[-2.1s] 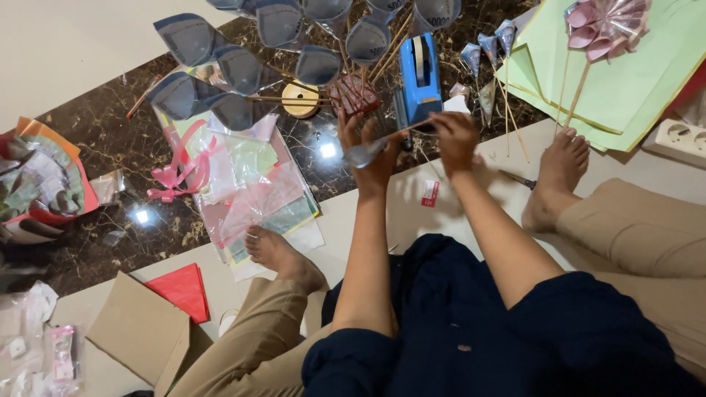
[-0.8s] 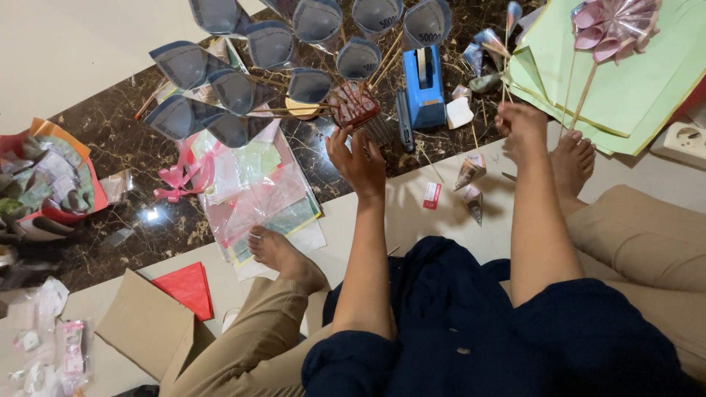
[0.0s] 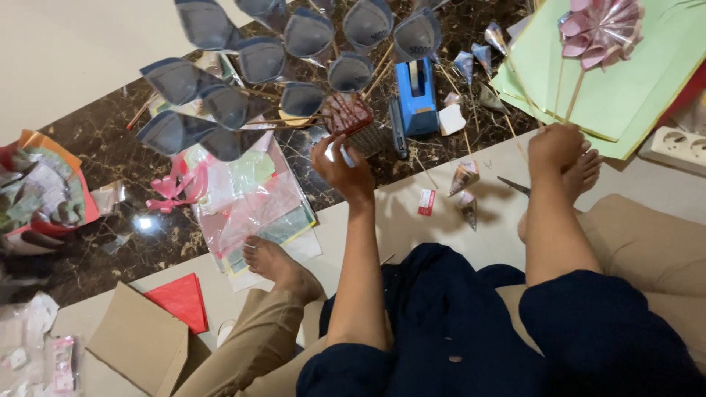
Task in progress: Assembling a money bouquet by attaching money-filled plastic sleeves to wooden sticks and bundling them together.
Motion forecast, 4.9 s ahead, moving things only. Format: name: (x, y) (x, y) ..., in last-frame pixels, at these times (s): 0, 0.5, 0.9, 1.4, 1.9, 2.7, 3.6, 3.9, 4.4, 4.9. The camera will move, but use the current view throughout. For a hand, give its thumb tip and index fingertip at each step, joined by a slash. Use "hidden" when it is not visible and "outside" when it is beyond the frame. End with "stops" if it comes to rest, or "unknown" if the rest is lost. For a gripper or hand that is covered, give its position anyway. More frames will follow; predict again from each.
blue banknote cone on a stick: (496, 37) (509, 37) (488, 29) (462, 20) (468, 69) (292, 113) (288, 121) (287, 118) (288, 121) (290, 125)
left hand: (346, 145)/(344, 138) (339, 142)/(338, 133) (339, 144)/(339, 135) (330, 145)/(319, 143) (481, 108)/(456, 75) (342, 154)/(342, 155) (345, 136)/(347, 136) (345, 134)/(348, 133) (349, 134)/(350, 138) (350, 135)/(351, 139)
right hand: (549, 132)/(547, 137) (557, 140)/(551, 138) (521, 124)/(521, 117) (495, 146)/(498, 134) (477, 117)/(472, 106) (360, 172)/(358, 164) (360, 144)/(357, 140) (363, 144)/(360, 142) (366, 143)/(363, 143) (370, 143)/(365, 145)

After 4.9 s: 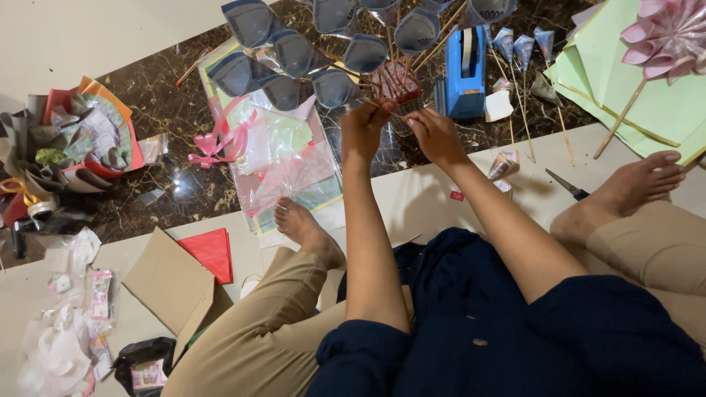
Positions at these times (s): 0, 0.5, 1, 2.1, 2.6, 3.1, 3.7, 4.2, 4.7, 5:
blue banknote cone on a stick: (333, 88) (329, 88) (333, 97) (263, 154) (349, 235) outside (124, 204) (325, 108) (329, 91) (334, 88)
left hand: (393, 104)/(393, 109) (392, 102)/(393, 105) (402, 112)/(405, 111) (452, 67)/(447, 56) (469, 63)/(471, 42) (465, 71)/(476, 62) (345, 83)/(348, 72) (382, 102)/(383, 96) (380, 102)/(375, 91) (381, 103)/(376, 92)
right hand: (410, 116)/(405, 118) (412, 115)/(405, 116) (414, 116)/(406, 115) (455, 70)/(443, 56) (465, 54)/(465, 36) (493, 77)/(495, 79) (525, 120)/(530, 111) (488, 115)/(495, 100) (473, 115)/(475, 97) (473, 118)/(475, 100)

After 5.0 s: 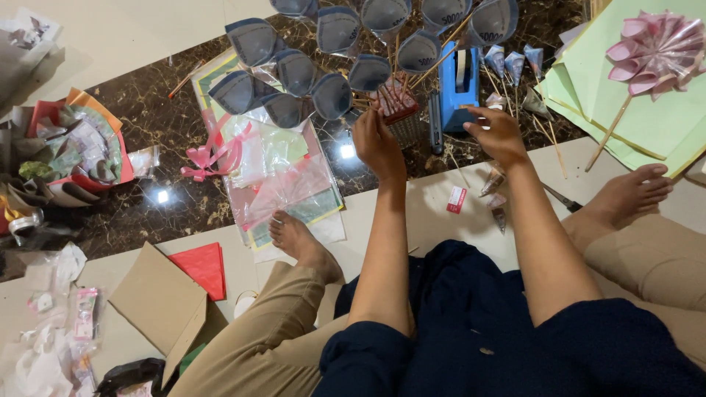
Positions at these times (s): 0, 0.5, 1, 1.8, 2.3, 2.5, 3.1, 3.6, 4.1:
right hand: (466, 127)/(468, 109) (456, 127)/(460, 111) (447, 128)/(450, 112) (410, 105)/(409, 100) (413, 108)/(409, 101) (412, 108)/(409, 102) (412, 108)/(408, 101) (483, 111)/(485, 107) (546, 149)/(549, 143)

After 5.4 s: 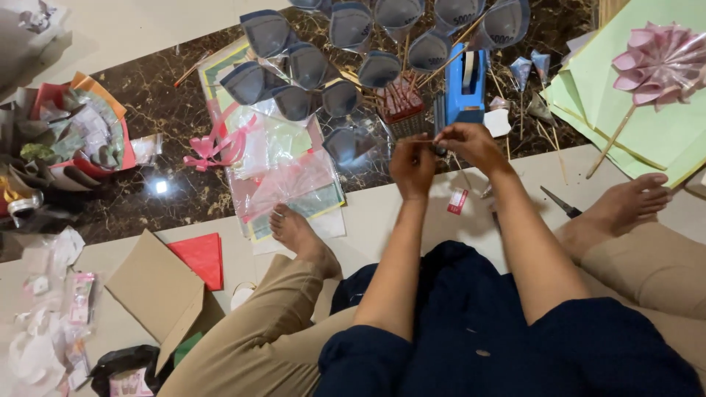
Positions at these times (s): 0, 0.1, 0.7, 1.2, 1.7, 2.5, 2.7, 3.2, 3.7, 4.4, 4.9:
blue banknote cone on a stick: (349, 146) (339, 143) (330, 130) (329, 130) (328, 130) (329, 125) (340, 120) (292, 58) (318, 74) (307, 93) (222, 71)
left hand: (425, 144)/(430, 139) (426, 142)/(426, 139) (421, 128)/(420, 134) (415, 125)/(412, 127) (413, 127)/(412, 126) (417, 125)/(411, 130) (417, 125)/(414, 127) (430, 101)/(434, 92) (461, 88)/(466, 86) (458, 80)/(463, 75) (470, 83)/(468, 72)
right hand: (436, 146)/(436, 138) (434, 140)/(435, 133) (434, 133)/(433, 129) (424, 124)/(422, 121) (423, 126)/(423, 122) (423, 124)/(417, 119) (422, 124)/(417, 118) (432, 102)/(426, 100) (466, 94)/(457, 94) (467, 86)/(455, 85) (493, 98)/(473, 84)

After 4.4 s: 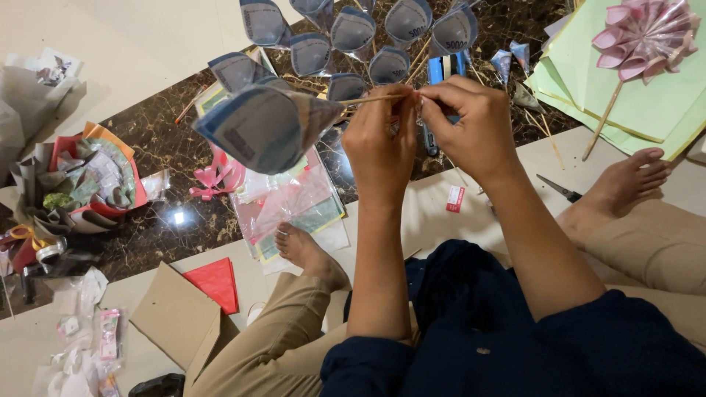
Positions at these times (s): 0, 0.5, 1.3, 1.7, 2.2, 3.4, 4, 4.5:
blue banknote cone on a stick: (265, 128) (175, 122) (414, 33) (521, 26) (482, 36) (441, 70) (443, 62) (441, 62)
left hand: (411, 95)/(412, 90) (418, 98)/(414, 88) (443, 142)/(452, 122) (453, 130)/(461, 114) (394, 158)/(378, 166) (381, 123)/(360, 118) stops
right hand: (424, 97)/(413, 98) (451, 105)/(427, 96) (548, 99)/(546, 89) (468, 121)/(461, 105) (404, 105)/(410, 104) (401, 102)/(402, 103) stops

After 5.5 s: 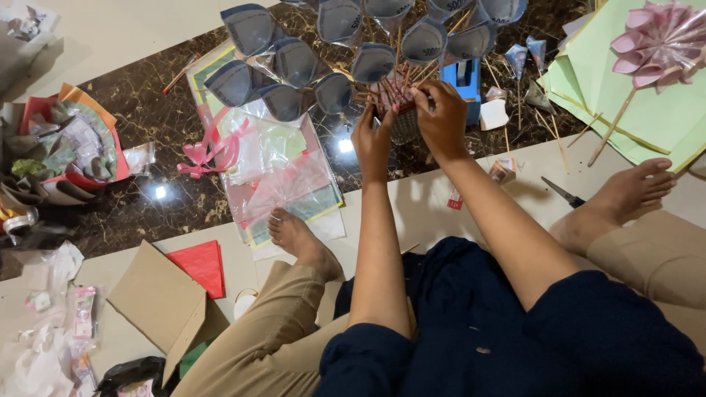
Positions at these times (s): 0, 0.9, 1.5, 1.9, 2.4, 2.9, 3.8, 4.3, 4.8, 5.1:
blue banknote cone on a stick: (471, 42) (463, 57) stops
blue banknote cone on a stick: (536, 52) (536, 52) (536, 52) (536, 52) (536, 52) (481, 80) (387, 129) (403, 106) (408, 97) (406, 94)
left hand: (397, 105)/(372, 100) (394, 107)/(365, 100) (394, 114)/(360, 104) (393, 117)/(356, 106) (393, 117)/(353, 105) (393, 126)/(349, 116) (401, 148)/(395, 129) (407, 126)/(411, 127) (408, 118)/(413, 128) (408, 115)/(416, 120)
right hand: (414, 86)/(415, 89) (418, 102)/(425, 94) (515, 150)/(523, 140) (492, 154)/(500, 144) (527, 148)/(533, 140) (546, 132)/(544, 125) (407, 157)/(408, 150) (406, 149)/(409, 145) stops

